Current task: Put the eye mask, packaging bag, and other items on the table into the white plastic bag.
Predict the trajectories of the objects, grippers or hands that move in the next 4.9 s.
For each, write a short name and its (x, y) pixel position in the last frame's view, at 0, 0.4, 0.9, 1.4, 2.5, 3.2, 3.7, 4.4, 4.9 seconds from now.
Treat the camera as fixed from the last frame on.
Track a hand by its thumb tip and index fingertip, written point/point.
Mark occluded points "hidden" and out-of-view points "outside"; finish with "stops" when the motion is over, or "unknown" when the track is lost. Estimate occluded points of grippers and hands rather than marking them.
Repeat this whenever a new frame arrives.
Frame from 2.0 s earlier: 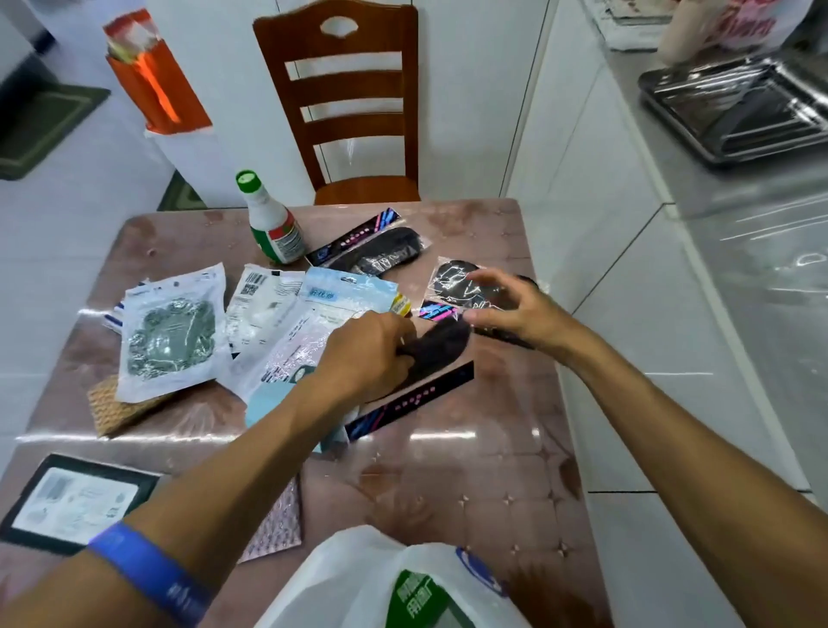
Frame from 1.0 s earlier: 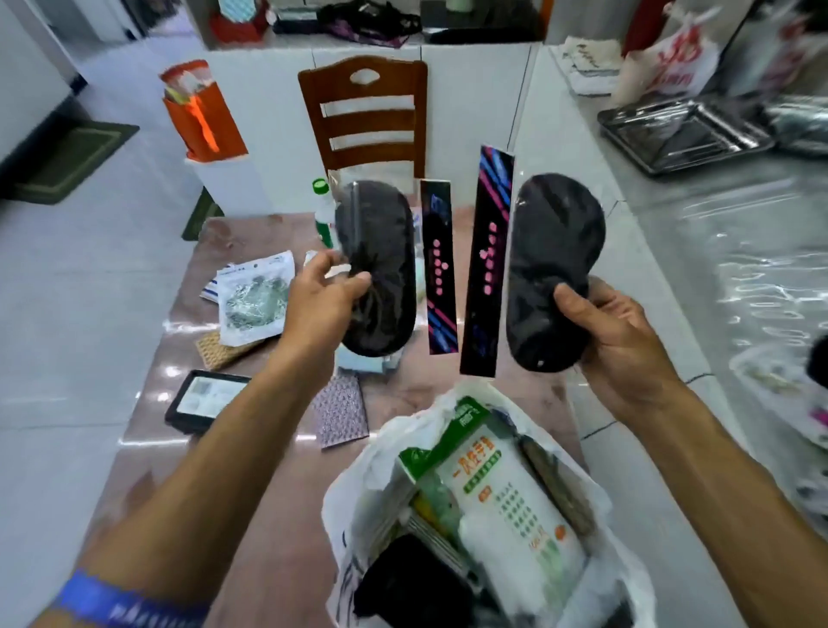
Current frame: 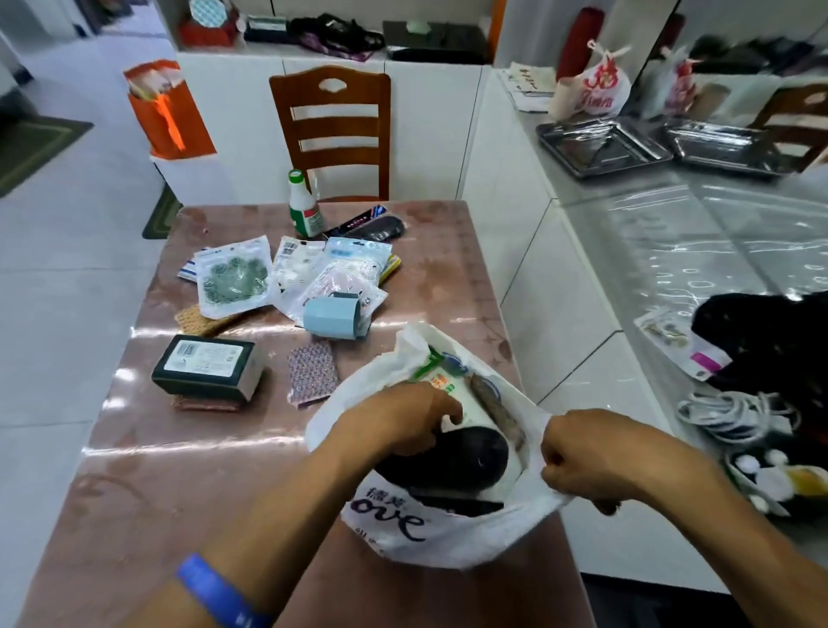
packaged black eye mask: (453, 464) (424, 462) (449, 464) (453, 478) stops
white Dove plastic bag: (433, 460) (438, 458) (406, 443) (406, 443) (441, 453) (450, 476) (450, 476) (450, 476) (433, 462)
purple woven sponge: (312, 372) (312, 372) (312, 372) (308, 366) (439, 436) stops
pink woven sponge: (207, 403) (207, 403) (207, 403) (207, 403) (207, 403) (207, 403) (224, 368) (393, 348) (417, 390)
dark green box with white label: (207, 366) (207, 366) (207, 366) (207, 366) (207, 366) (209, 422) (172, 490) stops
left hand: (438, 429)/(464, 410) (378, 364)/(369, 345) (283, 385)/(280, 393) (314, 379)/(303, 384) (326, 377)/(316, 340) (195, 468)/(198, 402) (217, 392)/(211, 370) (350, 371)/(348, 333) (358, 343)/(356, 356)
right hand: (554, 468)/(574, 484) (418, 468)/(393, 411) (406, 405)/(407, 403) (432, 421)/(428, 412) (410, 373)/(422, 369) (196, 413)/(205, 413) (224, 441)/(236, 419) (395, 365)/(397, 330) (426, 405)/(417, 377)

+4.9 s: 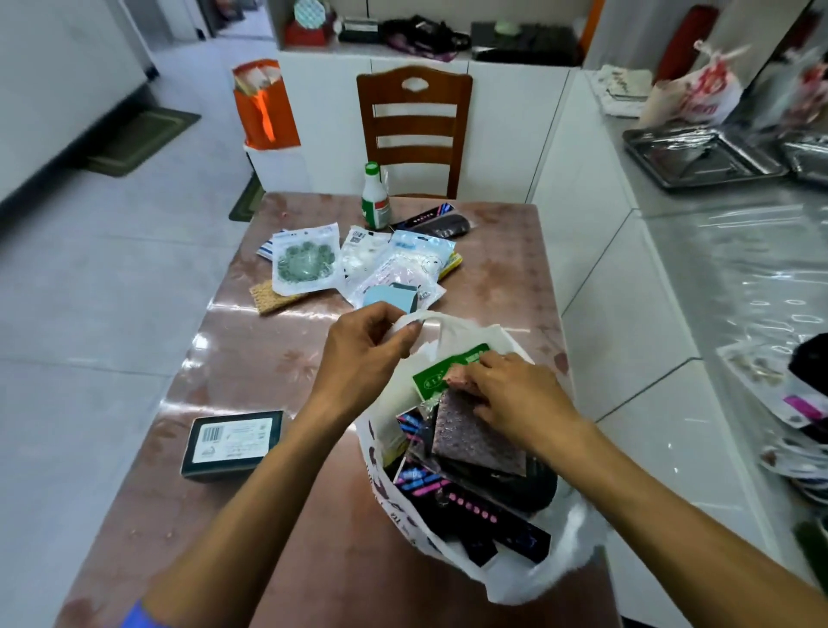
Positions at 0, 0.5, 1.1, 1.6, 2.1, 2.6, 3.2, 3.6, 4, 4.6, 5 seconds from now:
white Dove plastic bag: (472, 460) (481, 450) (481, 450) (481, 450) (481, 450) (481, 450) (481, 450) (481, 450) (472, 445) (484, 443) (486, 418)
pink woven sponge: (466, 385) (488, 393) stops
light blue octagonal cup: (391, 299) (391, 299) (382, 306) (329, 339) stops
white pouch with pink disc: (399, 277) (399, 277) (399, 277) (414, 261) (433, 213) (621, 313) (707, 333) (597, 451) (462, 467) (500, 485) (500, 485)
light blue printed pouch: (420, 253) (420, 253) (418, 252) (413, 218) (399, 123) (380, 356) (511, 482) (532, 451) stops
left hand: (415, 327)/(412, 338) (375, 293)/(373, 287) (394, 324)/(372, 292) (353, 362)/(316, 330) (377, 263)/(375, 239) (390, 366)/(383, 339) (502, 488)/(490, 443) (409, 390)/(402, 336) (386, 319)/(392, 337) (445, 300)/(461, 309) (388, 300)/(412, 308)
right hand: (474, 399)/(467, 371) (422, 252)/(421, 258) (413, 289)/(420, 289) (440, 259)/(438, 242) (506, 218)/(499, 208) (673, 323)/(653, 304) (729, 342)/(742, 327) (625, 414)/(610, 385) (521, 459)/(532, 428) (597, 426)/(592, 439) (592, 352)/(578, 338)

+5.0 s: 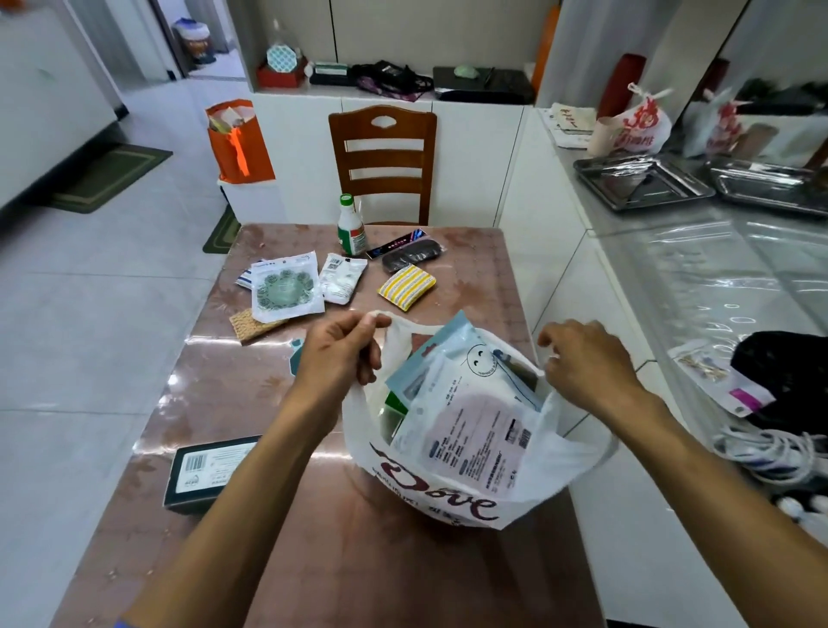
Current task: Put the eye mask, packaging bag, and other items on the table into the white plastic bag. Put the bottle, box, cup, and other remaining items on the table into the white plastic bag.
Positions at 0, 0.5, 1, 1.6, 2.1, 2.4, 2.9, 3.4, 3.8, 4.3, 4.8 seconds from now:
white Dove plastic bag: (466, 430) (476, 425) (483, 434) (483, 434) (483, 434) (483, 434) (483, 434) (465, 425) (480, 429) (484, 439) (484, 439)
light blue printed pouch: (450, 369) (413, 391) stops
clear pouch of green pieces: (286, 287) (286, 287) (286, 287) (284, 287) (270, 320) (265, 271) (432, 278) (476, 347) (470, 360) (488, 372) (488, 372)
left hand: (367, 317)/(390, 324) (383, 303)/(401, 312) (291, 321)/(299, 318) (269, 340)/(268, 331) (237, 307)/(247, 303) (213, 232)/(218, 228) (405, 175)/(394, 165) (397, 306)/(398, 314) (396, 313)/(405, 322) (313, 286)/(319, 290) (279, 316)/(267, 312)
right hand: (553, 356)/(541, 345) (425, 388)/(439, 351) (340, 286)/(340, 267) (264, 367)/(275, 339) (246, 343)/(253, 315) (264, 273)/(281, 213) (464, 308)/(458, 275) (518, 354)/(506, 338) (481, 389)/(473, 383) (384, 289)/(381, 282) (392, 281)/(381, 269)

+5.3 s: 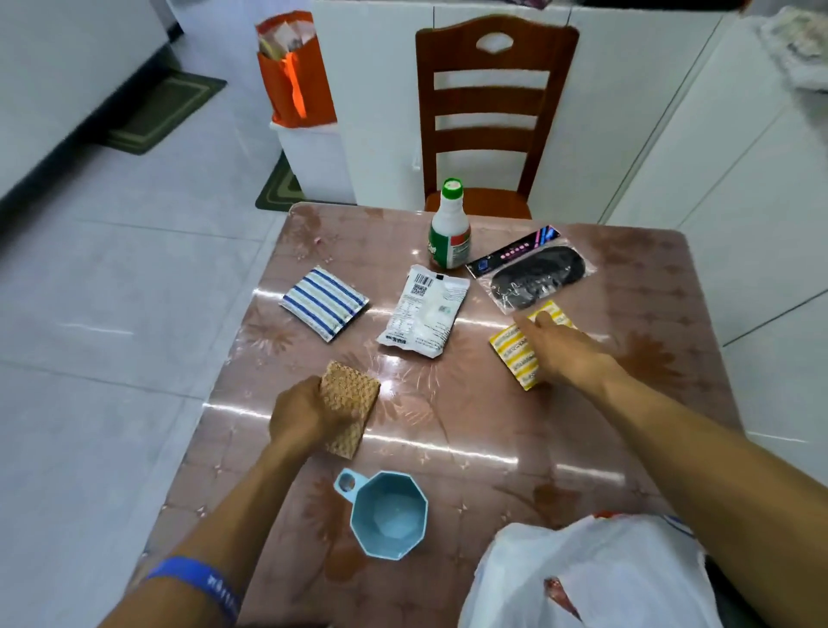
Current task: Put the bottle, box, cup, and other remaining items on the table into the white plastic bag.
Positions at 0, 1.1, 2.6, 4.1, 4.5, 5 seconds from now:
tan woven sponge: (347, 408) outside hidden hidden (766, 598) (766, 598)
yellow striped sponge: (533, 344) outside outside stops
blue striped sponge: (323, 303) (323, 303) (323, 303) (326, 325) (426, 443) outside
white salt packet with colourful front: (424, 311) (424, 311) (424, 311) (428, 329) outside outside

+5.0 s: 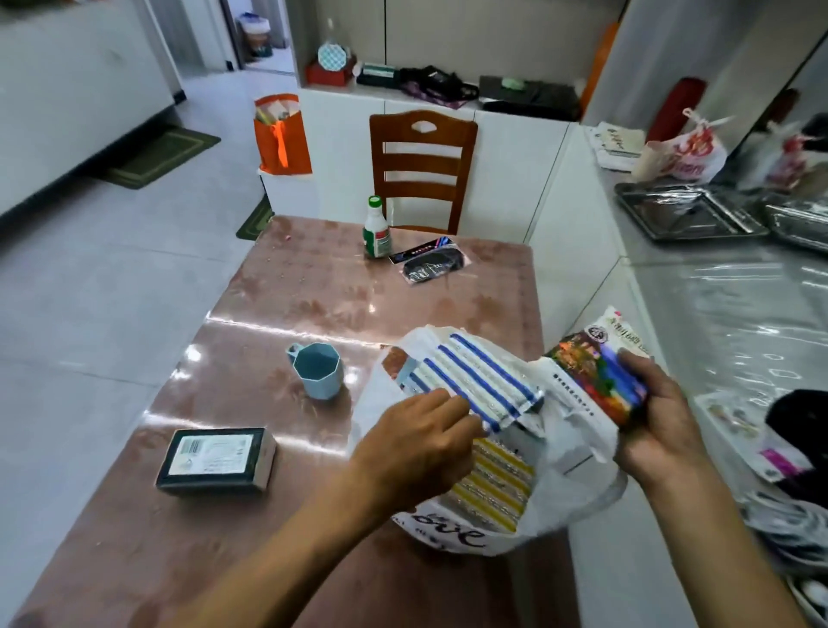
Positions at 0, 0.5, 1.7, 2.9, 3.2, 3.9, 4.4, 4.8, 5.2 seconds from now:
packaged black eye mask: (431, 262) (431, 262) (431, 262) (431, 262) (431, 262) (428, 256) (434, 287) (435, 284) (435, 280)
blue striped sponge: (472, 381) (444, 431) stops
white salt packet with colourful front: (593, 378) (592, 346) (442, 390) (485, 421) stops
left hand: (461, 438)/(460, 437) (386, 451)/(419, 384) (401, 332)/(405, 340) (373, 284)/(367, 278) (359, 300)/(357, 283) (356, 340)/(361, 305) (364, 336)/(364, 302) (382, 218)/(364, 201) (374, 217)/(368, 210)
right hand: (614, 352)/(582, 339) (580, 343)/(586, 317) (469, 408)/(456, 375) (448, 277)/(453, 265) (422, 282)/(421, 264) (422, 266)/(418, 262) (418, 306)/(417, 290) (432, 300)/(417, 285) (435, 296)/(420, 289)

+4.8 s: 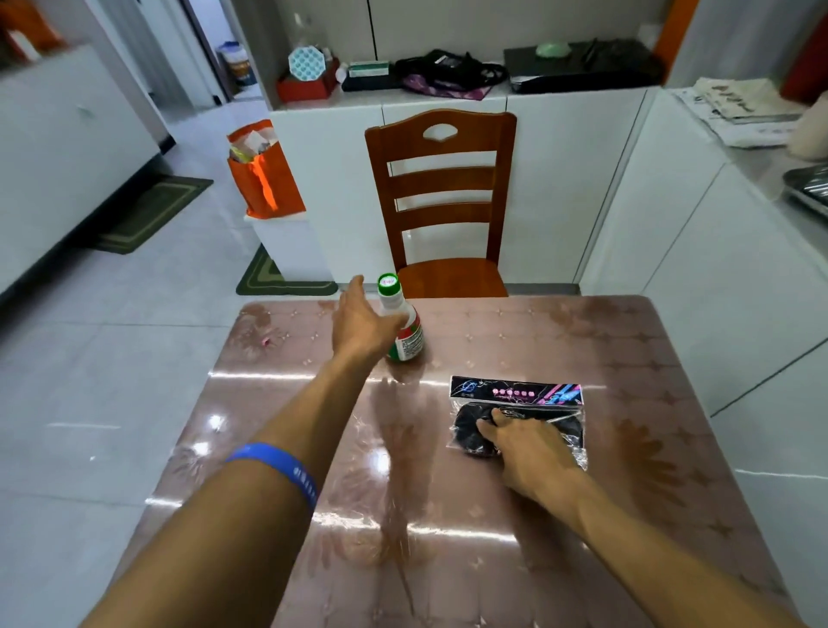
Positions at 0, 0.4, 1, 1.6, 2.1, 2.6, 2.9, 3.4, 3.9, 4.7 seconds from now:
white bottle with green cap: (401, 321) (397, 346) outside hidden hidden hidden hidden hidden hidden hidden
left hand: (405, 314)/(370, 284) (392, 332)/(379, 315) unknown
right hand: (516, 450)/(480, 414) (519, 439)/(486, 418) outside unknown

